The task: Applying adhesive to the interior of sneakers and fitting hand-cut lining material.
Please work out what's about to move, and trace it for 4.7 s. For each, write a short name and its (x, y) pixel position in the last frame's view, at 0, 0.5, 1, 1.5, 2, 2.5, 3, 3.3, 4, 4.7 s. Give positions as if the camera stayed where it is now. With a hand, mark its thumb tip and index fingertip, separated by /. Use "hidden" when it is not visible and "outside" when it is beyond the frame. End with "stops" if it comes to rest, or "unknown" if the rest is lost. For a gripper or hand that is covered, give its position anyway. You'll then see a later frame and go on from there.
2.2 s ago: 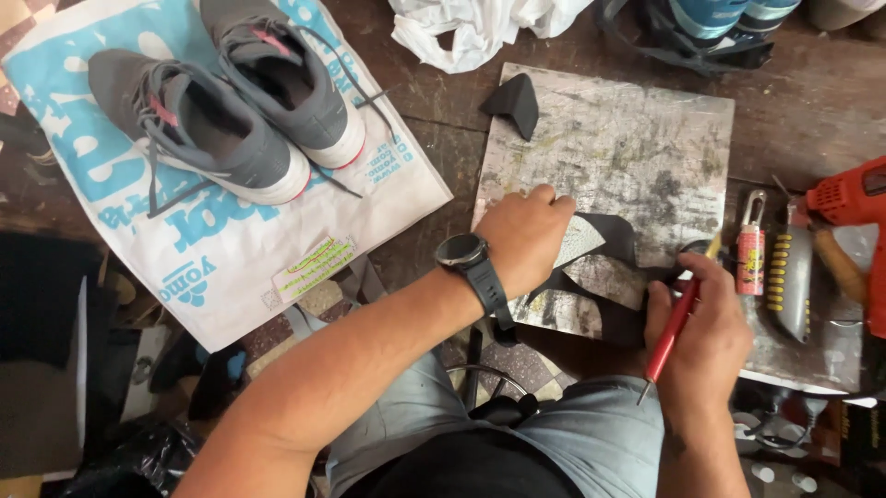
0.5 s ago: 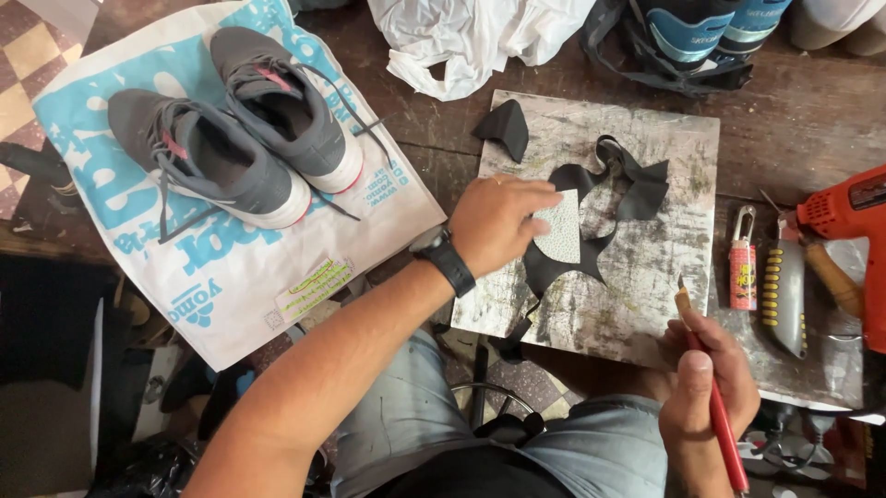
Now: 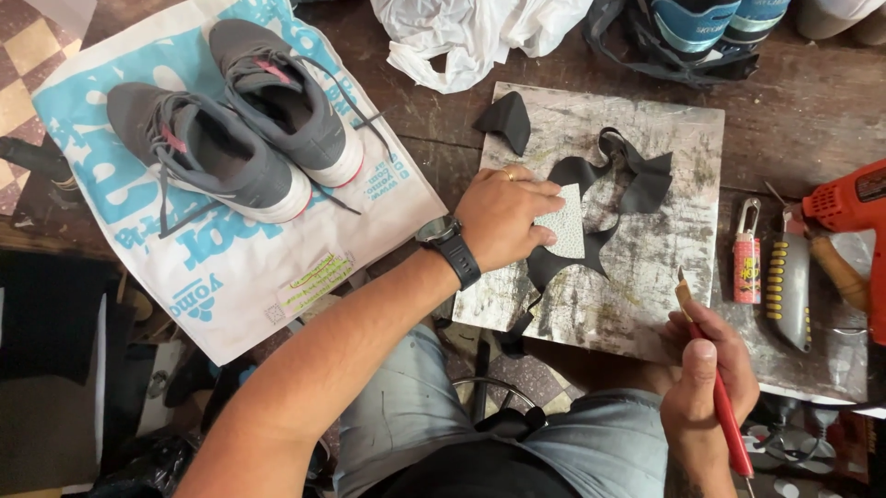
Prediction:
red-handled craft knife: (718, 394) (723, 385) (636, 275) (631, 274) (627, 271) (625, 271) (626, 296) (631, 339) (635, 296) (629, 130)
left hand: (554, 237)/(564, 206) (553, 239)/(563, 208) (554, 232)/(567, 213) (570, 256)/(570, 207) (566, 240)/(562, 200) (568, 217)/(552, 205) (571, 225)/(547, 213) (561, 260)/(546, 219) (562, 250)/(554, 198) (565, 257)/(554, 206)
right hand: (704, 341)/(695, 306) (702, 338)/(709, 297) (617, 225)/(606, 209) (618, 226)/(603, 209) (613, 228)/(596, 209) (609, 231)/(591, 210) (609, 255)/(590, 236) (608, 293)/(593, 273) (605, 263)/(614, 240) (629, 100)/(622, 93)

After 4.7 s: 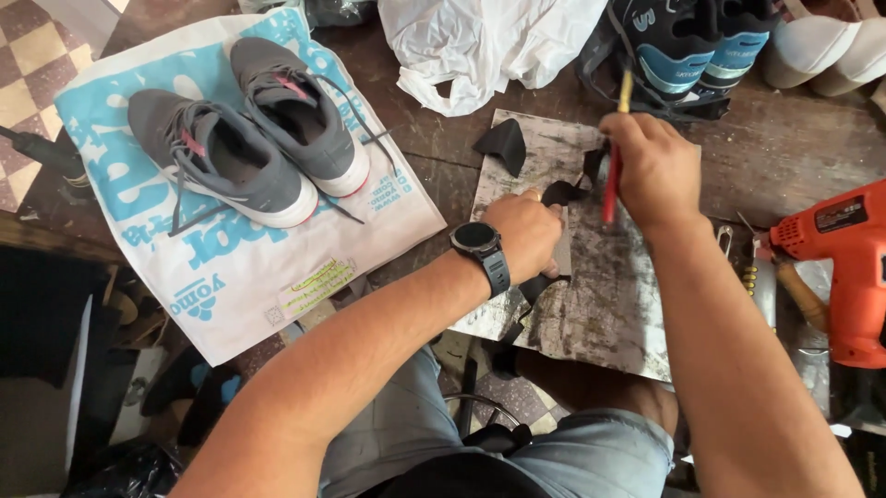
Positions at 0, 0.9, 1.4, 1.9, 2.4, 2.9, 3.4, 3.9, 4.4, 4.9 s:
red-handled craft knife: (615, 159) (708, 386) (569, 330) (560, 331) (558, 326) (561, 334) (592, 342) (630, 326) (655, 301) (662, 286)
white semicircular template: (562, 249) (554, 266) hidden hidden hidden (564, 265) (560, 267) (556, 267) (553, 267) (548, 267)
black lining fabric with long strip: (573, 191) (590, 174) stops
left hand: (554, 274)/(544, 226) (547, 237)/(547, 238) (587, 215)/(568, 226) (593, 213)/(572, 225) (593, 211)/(579, 223) (596, 223)/(578, 228) (590, 222)/(575, 232) (579, 221)/(565, 230) (556, 237)/(553, 234) (556, 229)/(554, 236)
right hand: (615, 132)/(609, 126) (657, 348)/(651, 345) (536, 291)/(533, 273) (535, 283)/(532, 270) (533, 287)/(531, 278) (537, 288)/(531, 283) (552, 302)/(543, 290) (575, 300)/(564, 290) (595, 294)/(578, 286) (598, 281)/(577, 279)

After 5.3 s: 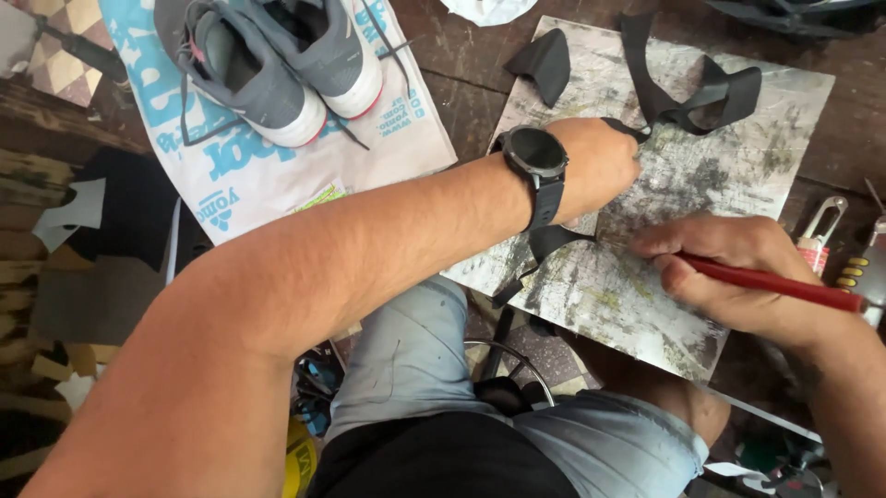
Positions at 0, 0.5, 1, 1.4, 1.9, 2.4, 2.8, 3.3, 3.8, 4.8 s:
red-handled craft knife: (755, 279) (676, 368) (493, 295) (491, 291) (491, 345) (644, 389) (576, 299) (568, 302) (602, 314) (820, 326)
white semicircular template: (583, 224) (584, 221) (581, 205) (551, 199) (577, 208) (581, 219) (582, 216) (597, 222) (587, 224) (583, 190)
left hand: (571, 199)/(604, 183) (584, 203)/(580, 192) (594, 168)/(584, 165) (546, 150)/(536, 178) (570, 211)/(588, 167) (572, 210)/(585, 186) (590, 206)/(587, 178) (624, 179)/(603, 178) (613, 195)/(592, 185) (592, 192)/(577, 197)
right hand: (659, 269)/(633, 250) (599, 306)/(601, 274) (507, 263)/(492, 253) (485, 275)/(484, 271) (487, 322)/(489, 328) (601, 338)/(595, 310) (549, 245)/(550, 224) (542, 239)/(543, 218) (566, 261)/(560, 244) (753, 285)/(740, 260)

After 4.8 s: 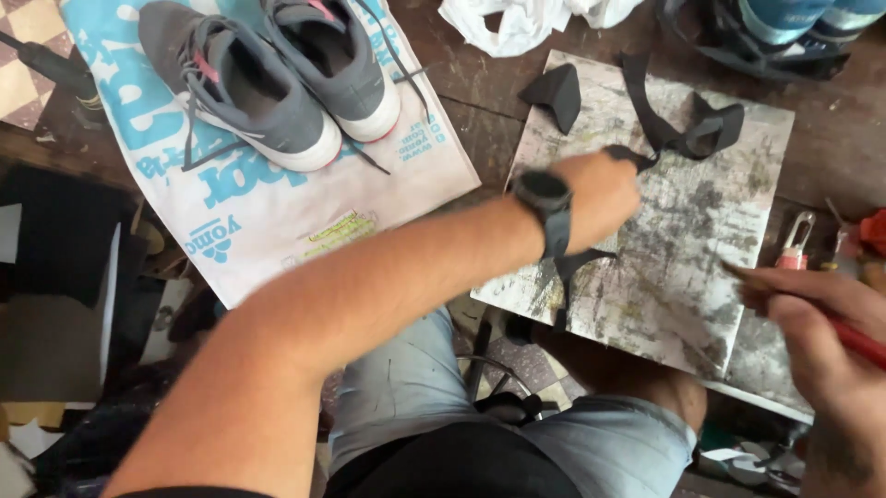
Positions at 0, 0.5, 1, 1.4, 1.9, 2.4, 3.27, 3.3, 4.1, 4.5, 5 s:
red-handled craft knife: (838, 325) (788, 191) (690, 101) (754, 101) (667, 154) (797, 453) (722, 346) (722, 321) (687, 244) (669, 225) (747, 394)
white semicircular template: (602, 212) (602, 196) (603, 195) (607, 192) (619, 198) (615, 270) (659, 195) (660, 196) (639, 227) (637, 216) (645, 218)
black lining fabric with long strip: (656, 138) (656, 138) (656, 138) (656, 138) (641, 156) (643, 319) (644, 250) (643, 250) (633, 187) (626, 280) (626, 280)
left hand: (609, 213)/(595, 217) (655, 296)/(613, 212) (655, 294)/(610, 208) (612, 244)/(612, 209) (611, 223)/(605, 149) (605, 310)/(678, 265) (626, 184)/(632, 184) (619, 191)/(618, 191) (652, 152)/(634, 152) (605, 220)/(625, 210) (623, 252)/(633, 215)
right hand: (778, 293)/(758, 271) (691, 184)/(682, 175) (620, 158)/(594, 155) (682, 111)/(669, 79) (647, 150)/(649, 127) (749, 391)/(837, 381) (701, 306)/(755, 277) (707, 282)/(758, 254) (677, 229)/(718, 219) (658, 223)/(696, 211) (731, 344)/(734, 318)

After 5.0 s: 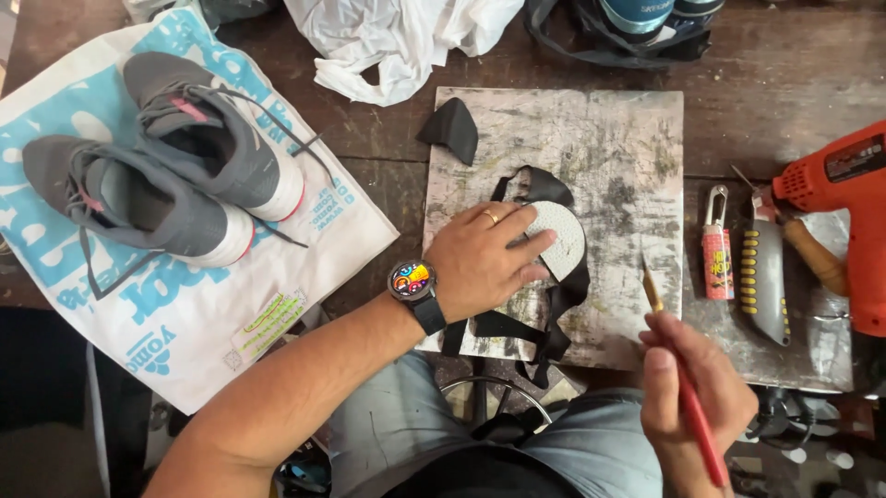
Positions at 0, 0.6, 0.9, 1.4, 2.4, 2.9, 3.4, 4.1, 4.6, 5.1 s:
red-handled craft knife: (688, 394) (711, 418) (674, 382) (604, 345) (613, 344) (605, 359) (583, 356) (650, 292) (593, 341) (549, 369)
white semicircular template: (556, 237) (563, 240) (568, 242) (557, 247) (569, 249) (575, 251) hidden hidden hidden hidden
left hand: (547, 272)/(548, 234) (562, 271)/(543, 242) (564, 265)/(545, 251) (576, 255)/(547, 250) (578, 245)/(554, 250) (562, 250)/(546, 246) (573, 236)/(554, 252) (573, 240)/(554, 255) (586, 240)/(579, 252) (595, 240)/(588, 248)
right hand: (662, 346)/(662, 317) (694, 352)/(678, 326) (644, 313)/(631, 291) (588, 282)/(588, 265) (594, 285)/(584, 260) (590, 295)/(581, 277) (577, 298)/(572, 283) (584, 265)/(582, 300) (569, 289)/(570, 285) (544, 312)/(544, 293)

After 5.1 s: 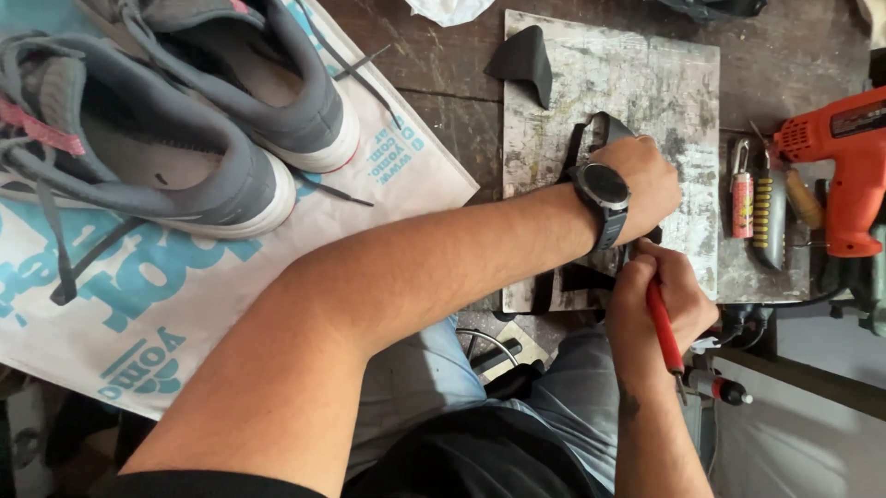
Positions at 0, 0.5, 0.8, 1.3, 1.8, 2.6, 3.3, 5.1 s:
red-handled craft knife: (659, 317) (682, 381) (663, 285) (705, 226) outside (738, 134) outside outside
white semicircular template: hidden hidden hidden (628, 202) (626, 197) (614, 244) (614, 244) hidden
black lining fabric with long strip: (590, 274) (590, 274) (638, 235) (610, 132) (642, 141) (673, 132) (707, 192) outside
ragged black fabric piece: hidden hidden hidden (674, 262) (883, 67) (850, 70) (850, 70) hidden
rounded black lining patch: hidden hidden hidden hidden (654, 183) (685, 163) (611, 145) hidden
left hand: (651, 191)/(638, 199) (633, 190)/(621, 203) (636, 192)/(616, 207) (611, 202)/(616, 207) (647, 256)/(635, 238) (721, 184)/(664, 136) (590, 141)/(564, 159) outside
right hand: (651, 264)/(642, 245) (665, 310)/(650, 281) (645, 243)/(681, 233) (719, 206)/(725, 190) outside (701, 121)/(739, 97) outside outside

